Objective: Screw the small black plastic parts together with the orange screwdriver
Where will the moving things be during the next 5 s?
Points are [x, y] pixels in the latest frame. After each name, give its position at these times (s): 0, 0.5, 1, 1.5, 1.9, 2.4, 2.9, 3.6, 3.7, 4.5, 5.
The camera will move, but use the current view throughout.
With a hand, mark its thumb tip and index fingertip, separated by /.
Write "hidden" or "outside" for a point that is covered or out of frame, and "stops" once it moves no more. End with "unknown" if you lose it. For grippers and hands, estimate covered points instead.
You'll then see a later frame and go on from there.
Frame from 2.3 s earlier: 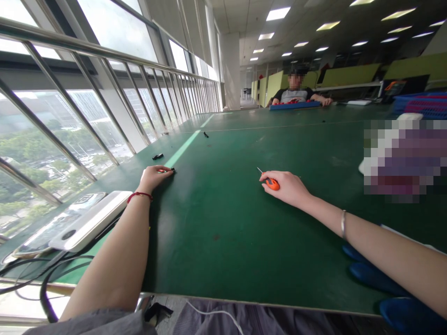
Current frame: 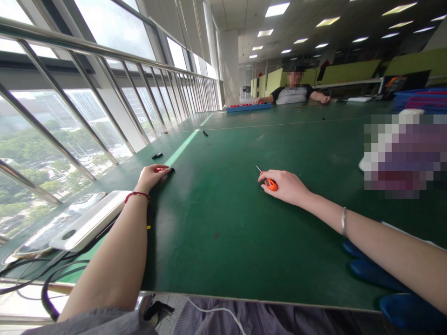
orange and black screwdriver: [267, 181] [269, 172] [282, 138] [277, 149] [276, 151] stops
small black plastic part: [170, 169] [177, 163] [254, 166] [259, 180] stops
left hand: [173, 170]/[169, 169] [180, 164]/[177, 164] [253, 168]/[253, 168] [258, 183]/[260, 181] stops
right hand: [265, 187]/[260, 184] [263, 176]/[265, 170] [278, 120]/[283, 131] [273, 137]/[277, 142] [272, 138]/[276, 144] [266, 137]/[274, 143] [270, 135]/[275, 141] [270, 132]/[275, 143] [272, 137]/[274, 140] [273, 146]/[272, 140] [269, 142]/[273, 140]

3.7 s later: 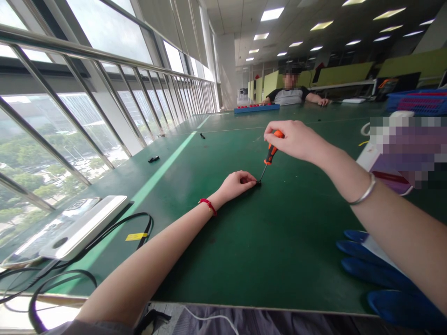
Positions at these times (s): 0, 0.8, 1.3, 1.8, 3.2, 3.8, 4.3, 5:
right hand: [267, 139]/[269, 143] [268, 149]/[267, 143] [263, 145]/[268, 142] [265, 138]/[271, 147] [263, 138]/[270, 147] [266, 145]/[267, 139] [264, 139]/[270, 144] [264, 138]/[271, 142]

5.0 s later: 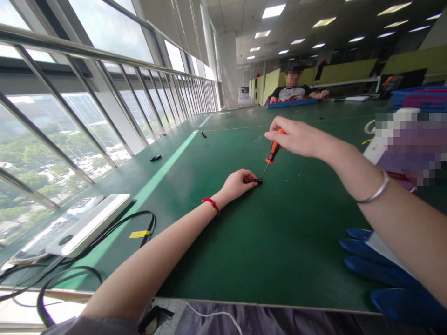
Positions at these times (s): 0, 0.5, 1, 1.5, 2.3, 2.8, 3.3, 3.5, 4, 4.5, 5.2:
right hand: [267, 137]/[273, 140] [271, 131]/[279, 144] [270, 143]/[271, 139] [272, 142]/[271, 137] [267, 140]/[274, 144] [267, 139]/[274, 146] [268, 146]/[270, 139] [265, 140]/[272, 147] [270, 144]/[269, 137] [266, 141]/[272, 145] [264, 143]/[271, 143]

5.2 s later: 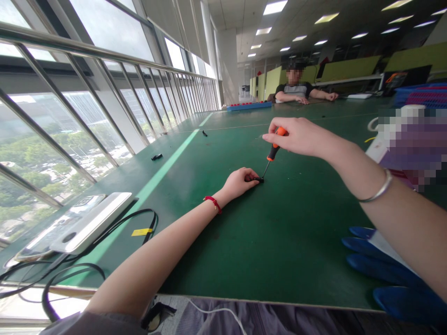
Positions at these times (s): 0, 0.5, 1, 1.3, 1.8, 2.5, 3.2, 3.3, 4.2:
left hand: [258, 183]/[258, 181] [258, 183]/[258, 181] [263, 185]/[263, 173] [254, 181]/[259, 177] [256, 179]/[256, 179] stops

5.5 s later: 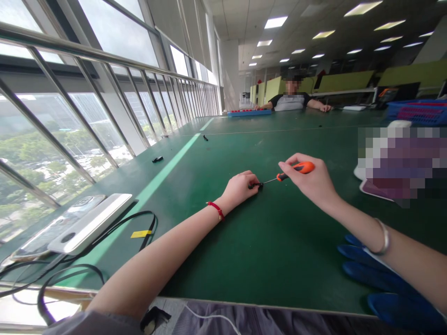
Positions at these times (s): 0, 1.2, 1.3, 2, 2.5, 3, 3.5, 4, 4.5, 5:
small black plastic part: [258, 185] [257, 185] [257, 185] [258, 185] [258, 184] [257, 185] [257, 183] [257, 184] [256, 184] [250, 179]
left hand: [257, 187]/[259, 187] [256, 187]/[257, 187] [256, 187]/[257, 187] [257, 188]/[258, 188] [257, 187]/[258, 188] [257, 187]/[258, 188] [255, 187]/[257, 187] [255, 187]/[257, 187] [255, 186]/[256, 186] [248, 181]/[249, 182]
right hand: [280, 164]/[288, 173] [279, 177]/[286, 173] [282, 175]/[286, 175] [280, 176]/[285, 177] [283, 175]/[290, 159] [280, 177]/[286, 164] [280, 177]/[284, 175] [282, 178]/[289, 161] [278, 178]/[283, 170] [283, 178]/[285, 179]

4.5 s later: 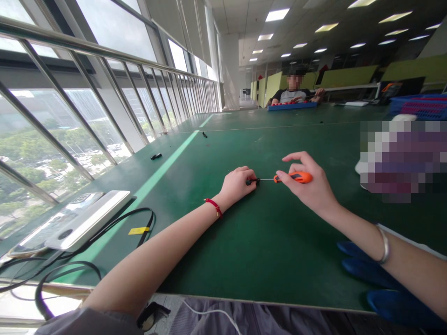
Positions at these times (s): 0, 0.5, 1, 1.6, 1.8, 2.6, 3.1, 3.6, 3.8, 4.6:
orange and black screwdriver: [284, 179] [285, 175] [271, 180] [271, 181] [271, 180] [272, 175] [273, 175] [275, 173] [275, 172] [272, 177]
small black plastic part: [255, 181] [249, 176] [250, 177] [251, 178] [251, 178] [266, 181] [266, 182] [254, 179] [251, 181] [174, 166]
left hand: [254, 183]/[255, 183] [247, 177]/[247, 178] [250, 179]/[249, 179] [250, 179]/[251, 179] [250, 177]/[251, 177] [265, 185]/[264, 183] [263, 186]/[261, 184] [256, 182]/[256, 181] [253, 185]/[252, 185] [177, 169]/[174, 168]
right hand: [277, 174]/[282, 166] [282, 174]/[284, 176] [272, 183]/[265, 183] [273, 188]/[266, 188] [272, 188]/[266, 187] [271, 183]/[269, 182] [271, 184]/[270, 183] [273, 182]/[271, 180] [275, 182]/[272, 181] [273, 185]/[268, 185]

